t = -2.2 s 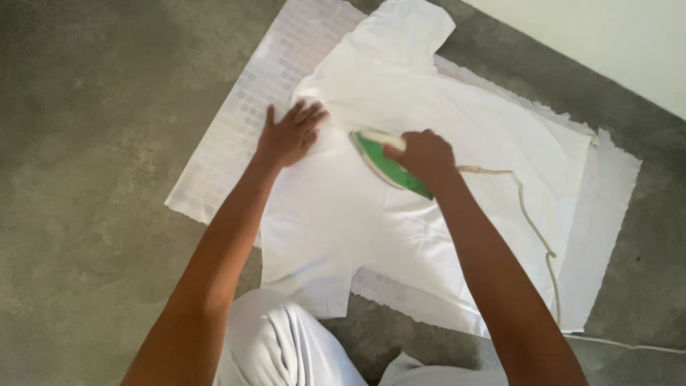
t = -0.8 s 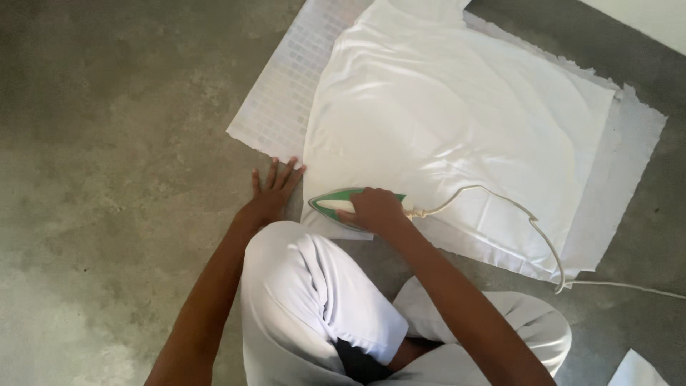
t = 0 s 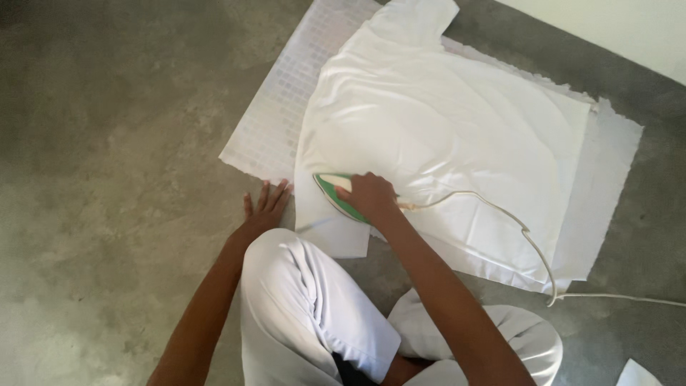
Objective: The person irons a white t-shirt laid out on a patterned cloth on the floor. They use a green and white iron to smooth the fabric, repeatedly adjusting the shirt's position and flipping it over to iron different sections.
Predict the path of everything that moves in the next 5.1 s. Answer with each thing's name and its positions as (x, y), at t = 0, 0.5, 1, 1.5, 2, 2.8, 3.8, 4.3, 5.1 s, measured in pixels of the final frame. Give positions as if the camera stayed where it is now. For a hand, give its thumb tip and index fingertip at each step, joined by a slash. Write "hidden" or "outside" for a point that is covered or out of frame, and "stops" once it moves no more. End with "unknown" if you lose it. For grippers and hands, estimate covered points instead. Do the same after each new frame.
green and white iron: (354, 197) (423, 194) outside outside outside (681, 252) (681, 252) outside (672, 208)
white t-shirt: (434, 145) (434, 145) (425, 145) (413, 141) (418, 140) (427, 139) (443, 127) (441, 122) (435, 117)
left hand: (286, 246)/(293, 189) (313, 157)/(301, 141) (315, 159)/(305, 163) (298, 163)/(281, 169) unknown
right hand: (333, 188)/(358, 190) (413, 176)/(433, 190) outside outside outside (550, 209)/(562, 215) (667, 280)/outside (678, 271)/outside (658, 216)/(662, 227)

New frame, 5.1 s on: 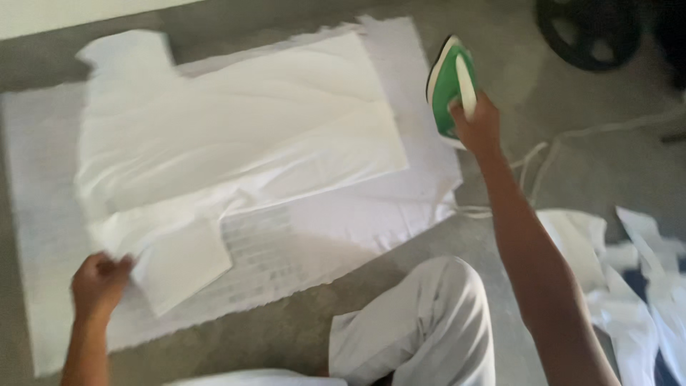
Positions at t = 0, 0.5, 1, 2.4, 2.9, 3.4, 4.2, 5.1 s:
green and white iron: (452, 91) (220, 236) (164, 250) (174, 287) (155, 265) (151, 266) (220, 217) (202, 211)
white t-shirt: (230, 145) (237, 147) (212, 149) (211, 147) (211, 147) (211, 147) (214, 162) (240, 161)
left hand: (130, 256)/(117, 269) (139, 284)/(124, 273) (146, 304)/(151, 308) (163, 343)/(90, 312) (167, 347)/(126, 305) (172, 331)/(151, 304) (200, 360)/(204, 346) (163, 288)/(141, 260)
right hand: (452, 101)/(464, 105) (197, 229)/(226, 211) (129, 252)/(173, 223) (168, 311)/(186, 278) (123, 272)/(166, 246) (112, 275)/(158, 255) (188, 217)/(230, 195) (181, 230)/(206, 201)

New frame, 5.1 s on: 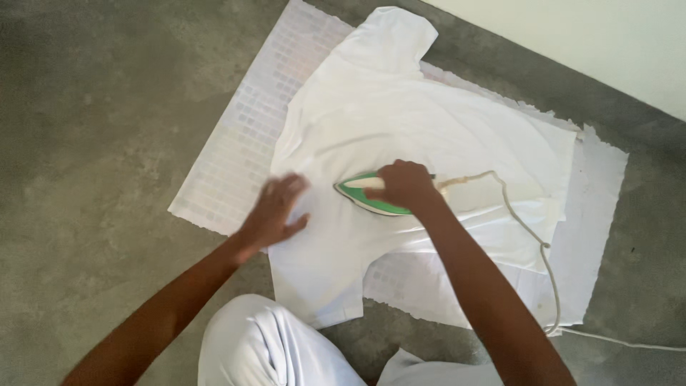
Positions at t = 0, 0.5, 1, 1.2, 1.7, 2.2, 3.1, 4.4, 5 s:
green and white iron: (384, 191) (422, 188) (599, 199) (615, 223) (611, 234) (501, 232) (455, 261) (507, 299) (384, 214)
white t-shirt: (413, 166) (413, 166) (393, 162) (395, 159) (400, 164) (410, 173) stops
left hand: (308, 223)/(311, 191) (310, 221)/(303, 166) (512, 282)/(524, 264) (532, 281)/(540, 273) (539, 300)/(543, 294) (551, 358)/(546, 354) (345, 285)/(347, 212) (292, 227)/(298, 190) (291, 245)/(279, 195)
right hand: (357, 192)/(381, 182) (397, 180)/(418, 175) (591, 176)/(609, 193) (606, 204)/(619, 219) (591, 218)/(601, 223) (473, 231)/(485, 222) (424, 268)/(444, 256) (485, 300)/(500, 284) (362, 205)/(393, 207)

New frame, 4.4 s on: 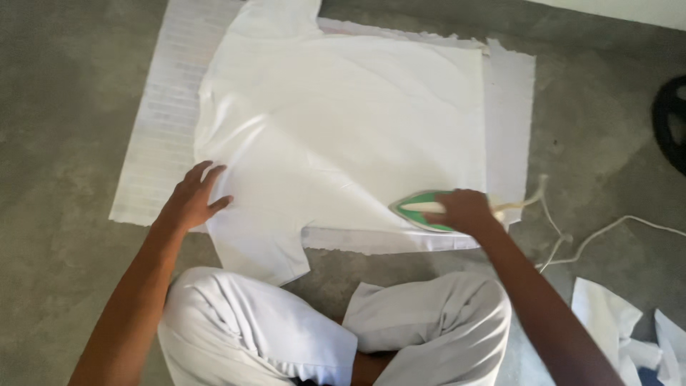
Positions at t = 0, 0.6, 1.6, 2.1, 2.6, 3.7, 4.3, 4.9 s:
green and white iron: (437, 211) (311, 167) (604, 165) (626, 168) (618, 166) (597, 167) stops
white t-shirt: (338, 134) (338, 134) (338, 134) (338, 134) (338, 134) (343, 125) (341, 197) (344, 129)
left hand: (229, 202)/(224, 166) (231, 218)/(206, 175) (236, 219)/(218, 172) unknown
right hand: (421, 219)/(435, 203) (286, 163)/(319, 159) (632, 165)/(615, 169) (625, 170)/(627, 167) (599, 173)/(599, 168) (453, 202)/(449, 183) (463, 218)/(454, 208) (448, 57)/(451, 67)

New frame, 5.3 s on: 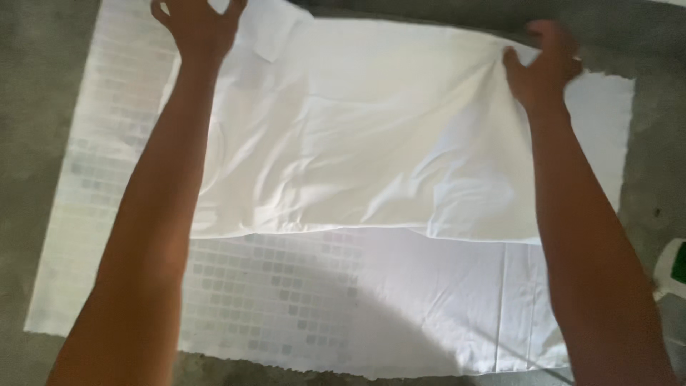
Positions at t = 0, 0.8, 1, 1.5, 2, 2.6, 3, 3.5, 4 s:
white t-shirt: (359, 134) (352, 125) (356, 117) (362, 147) (355, 161) (356, 181) (349, 188) (348, 196) (352, 196)
right hand: (512, 51)/(521, 37) (544, 217)/(553, 211) (572, 194)/(577, 192) (556, 231)/(542, 239) (549, 274)/(538, 271) (532, 295)/(530, 293) (522, 306)/(521, 304) (515, 330)/(535, 345) (459, 228)/(471, 215)

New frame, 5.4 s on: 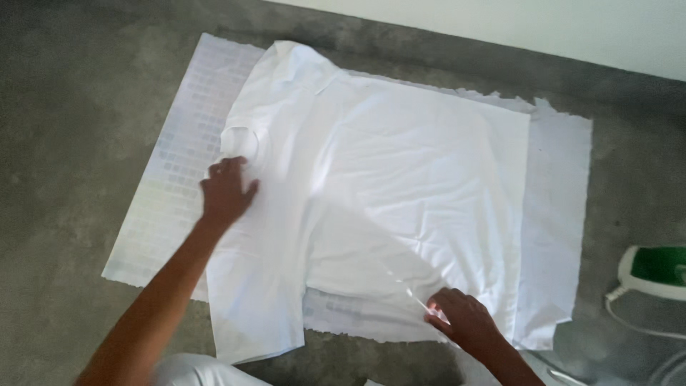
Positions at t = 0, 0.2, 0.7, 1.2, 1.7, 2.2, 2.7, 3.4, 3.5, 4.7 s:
green and white iron: (656, 272) (656, 272) (656, 272) (656, 272) (656, 272) (656, 272) (656, 272) outside outside (445, 223)
left hand: (257, 186)/(246, 168) (237, 187)/(226, 174) (219, 196)/(208, 201) (295, 96)/(296, 85) (303, 9)/outside (345, 73)/(331, 40) (286, 151)/(284, 123) (303, 231)/(299, 201) (326, 241)/(324, 211) (274, 220)/(259, 198)
right hand: (428, 317)/(432, 311) (436, 315)/(434, 316) (445, 329)/(441, 319) (504, 135)/(520, 117) (521, 117)/(529, 116) (527, 117)/(535, 115) (521, 203)/(537, 188) (651, 263)/(674, 279) (650, 265)/(669, 274) (435, 220)/(454, 210)

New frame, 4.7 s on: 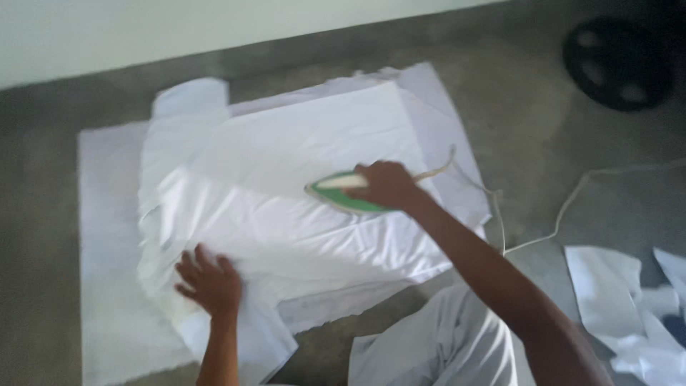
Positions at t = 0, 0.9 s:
green and white iron: (357, 191) (324, 174)
right hand: (347, 192)/(361, 178) (301, 168)/(329, 156)

